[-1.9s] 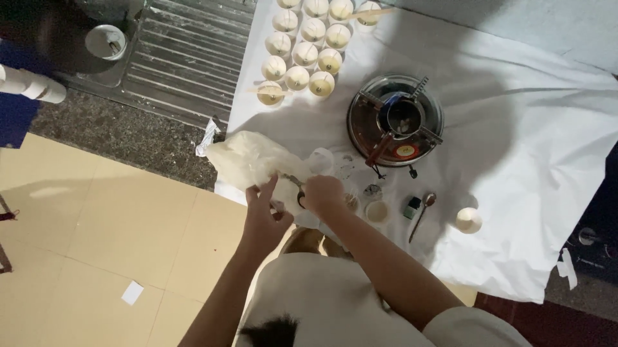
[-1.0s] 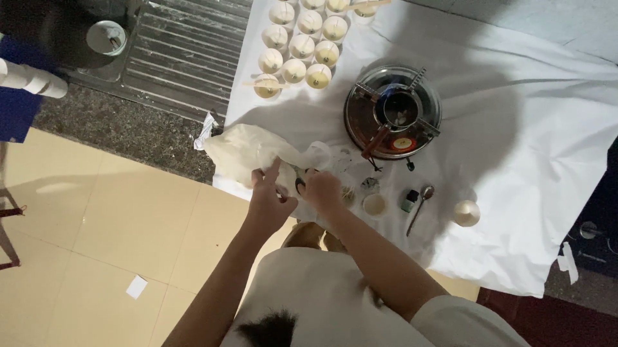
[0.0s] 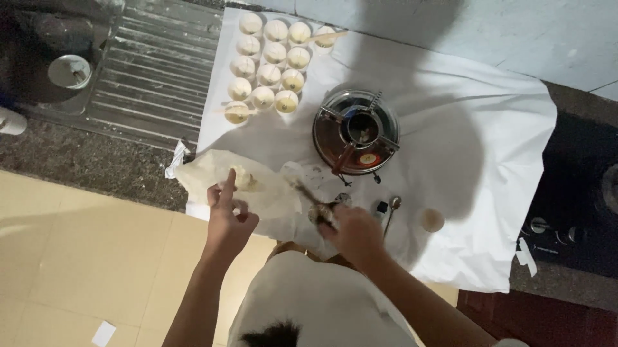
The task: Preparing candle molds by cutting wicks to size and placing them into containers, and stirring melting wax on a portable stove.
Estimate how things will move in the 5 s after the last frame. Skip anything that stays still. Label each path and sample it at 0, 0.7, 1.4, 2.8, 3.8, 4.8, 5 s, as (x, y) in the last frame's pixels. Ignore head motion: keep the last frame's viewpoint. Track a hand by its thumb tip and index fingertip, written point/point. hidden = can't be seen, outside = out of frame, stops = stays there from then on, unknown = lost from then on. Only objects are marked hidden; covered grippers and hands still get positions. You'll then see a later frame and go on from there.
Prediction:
black-handled scissors: (317, 203) (383, 148) (353, 195) (259, 191) (376, 157) (381, 176) (327, 218)
right hand: (322, 226)/(339, 220) (386, 146)/(375, 164) (346, 187)/(348, 200) (270, 203)/(285, 211) (378, 158)/(375, 174) (379, 191)/(386, 197) (334, 229)/(347, 229)

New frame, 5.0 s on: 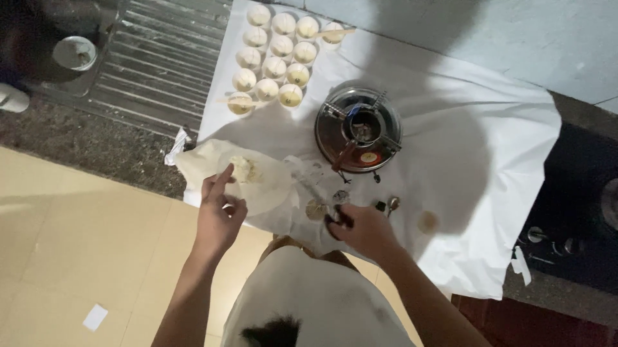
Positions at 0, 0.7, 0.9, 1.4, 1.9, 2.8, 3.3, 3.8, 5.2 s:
black-handled scissors: (328, 209) (321, 210) (406, 226) (419, 230) (414, 230) stops
metal spoon: (391, 209) (391, 209) (391, 209) (391, 209) (402, 215) (426, 209) (395, 130) (384, 128) (383, 132)
left hand: (239, 205)/(229, 169) (254, 215)/(234, 179) (259, 221)/(245, 191) (271, 233)/(265, 201) (281, 237)/(275, 209) (324, 216)/(330, 216) (347, 187)/(349, 192) (340, 191)/(342, 197) (326, 188)/(326, 191)
right hand: (333, 223)/(346, 225) (317, 233)/(330, 231) (387, 245)/(395, 253) (403, 252)/(401, 251) (382, 236)/(384, 244) (411, 232)/(405, 238) (393, 150)/(395, 151) (383, 143)/(385, 143) (377, 151)/(378, 147)

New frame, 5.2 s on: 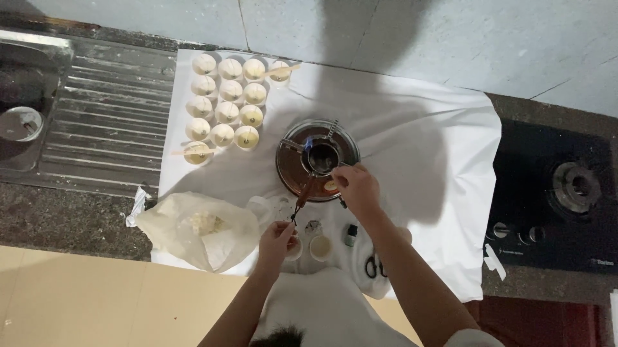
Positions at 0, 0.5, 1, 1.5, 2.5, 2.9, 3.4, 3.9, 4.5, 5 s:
right hand: (336, 179)/(336, 175) (337, 172)/(338, 171) (337, 177)/(339, 176) (351, 165)/(354, 166) (335, 175)/(339, 173) (336, 176)/(339, 173) (332, 176)/(337, 175) (341, 177)/(344, 175) (335, 171)/(336, 166) (333, 170)/(332, 166)

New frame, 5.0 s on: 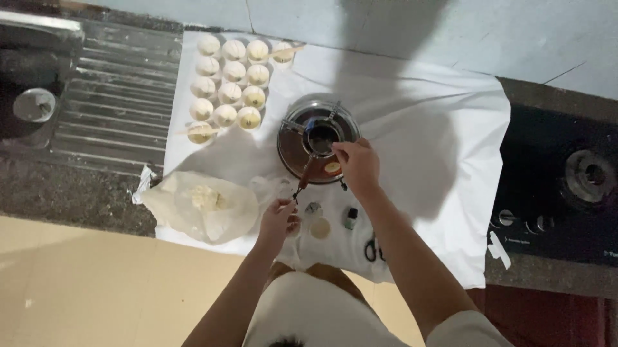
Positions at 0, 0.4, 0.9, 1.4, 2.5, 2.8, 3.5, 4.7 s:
right hand: (335, 151)/(334, 147) (334, 152)/(336, 151) (333, 152)/(335, 150) (335, 156)/(338, 154) (340, 152)/(343, 152) (339, 158)/(342, 156) (338, 153)/(339, 152) (330, 162)/(331, 165)

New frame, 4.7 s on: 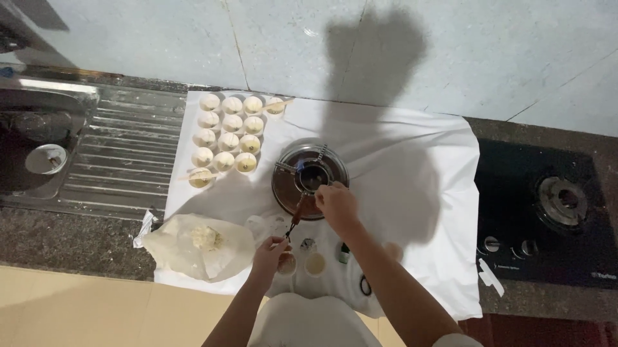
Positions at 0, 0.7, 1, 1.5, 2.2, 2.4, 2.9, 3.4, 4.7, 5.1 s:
metal spoon: (318, 187) (318, 181) (318, 186) (323, 184) (322, 180) (322, 177) (328, 178) (326, 177) (322, 186) (321, 186)
right hand: (319, 198)/(321, 200) (321, 192)/(324, 188) (319, 198)/(323, 197) (328, 189)/(331, 191) (326, 182)/(327, 180) (326, 179)/(330, 178) (336, 174)/(339, 175) (334, 172)/(336, 174) (328, 184)/(330, 185) (326, 188)/(329, 187)

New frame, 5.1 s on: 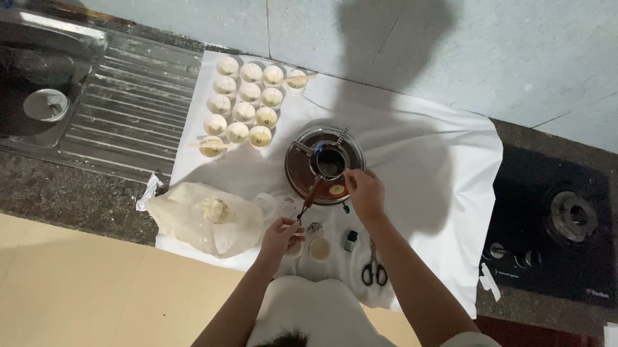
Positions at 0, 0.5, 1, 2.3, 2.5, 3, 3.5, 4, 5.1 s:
metal spoon: (340, 172) (339, 174) (339, 175) (341, 177) (343, 174) (352, 168) (352, 166) (351, 163) (345, 163)
right hand: (345, 174)/(348, 174) (348, 182)/(348, 180) (345, 182)/(347, 179) (343, 180)/(347, 182) (347, 178)/(351, 179) (361, 168)/(365, 170) (362, 162)/(366, 166) (361, 160)/(365, 162) (353, 161)/(359, 163)

